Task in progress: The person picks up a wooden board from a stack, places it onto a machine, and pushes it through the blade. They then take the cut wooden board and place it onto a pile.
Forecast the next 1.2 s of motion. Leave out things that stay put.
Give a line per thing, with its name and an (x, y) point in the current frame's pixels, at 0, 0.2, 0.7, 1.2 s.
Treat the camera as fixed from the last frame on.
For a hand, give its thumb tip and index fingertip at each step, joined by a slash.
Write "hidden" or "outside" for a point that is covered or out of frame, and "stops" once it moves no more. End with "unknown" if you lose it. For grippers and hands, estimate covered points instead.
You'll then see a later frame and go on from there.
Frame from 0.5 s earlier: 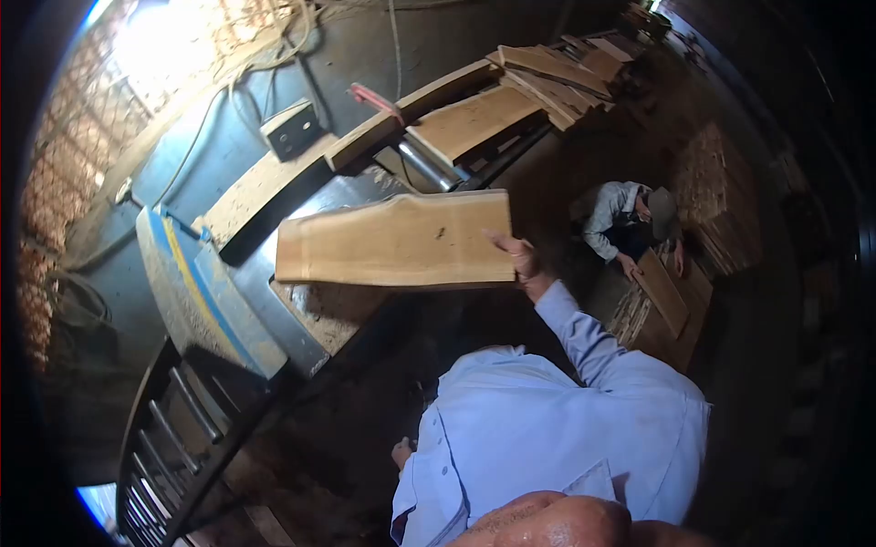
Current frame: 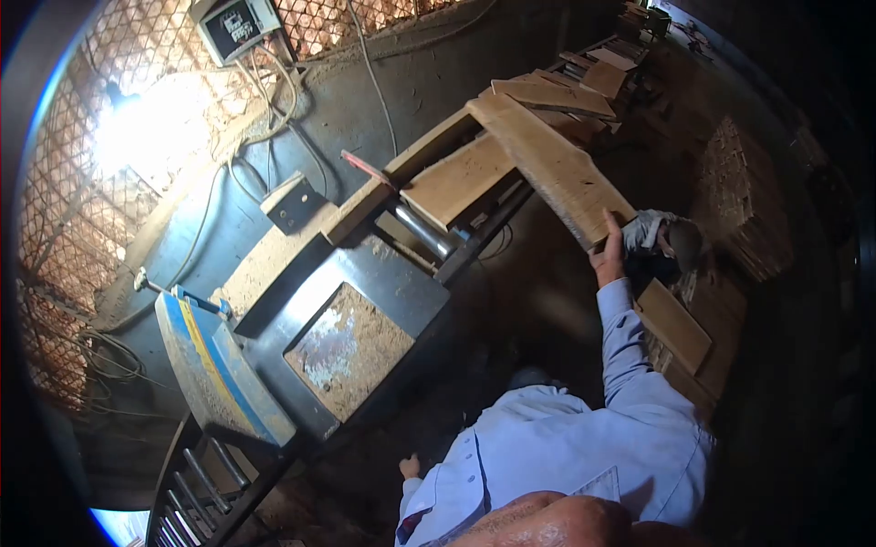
wooden board with wavy edge: (554, 167) (576, 123) (568, 85) (560, 84)
left hand: (417, 450)/(411, 460) (438, 425)/(433, 436) (474, 355)/(470, 366) (487, 370)/(480, 383)
right hand: (606, 209)/(603, 207) (624, 159)/(626, 153) (593, 100)/(603, 101) (551, 106)/(560, 88)

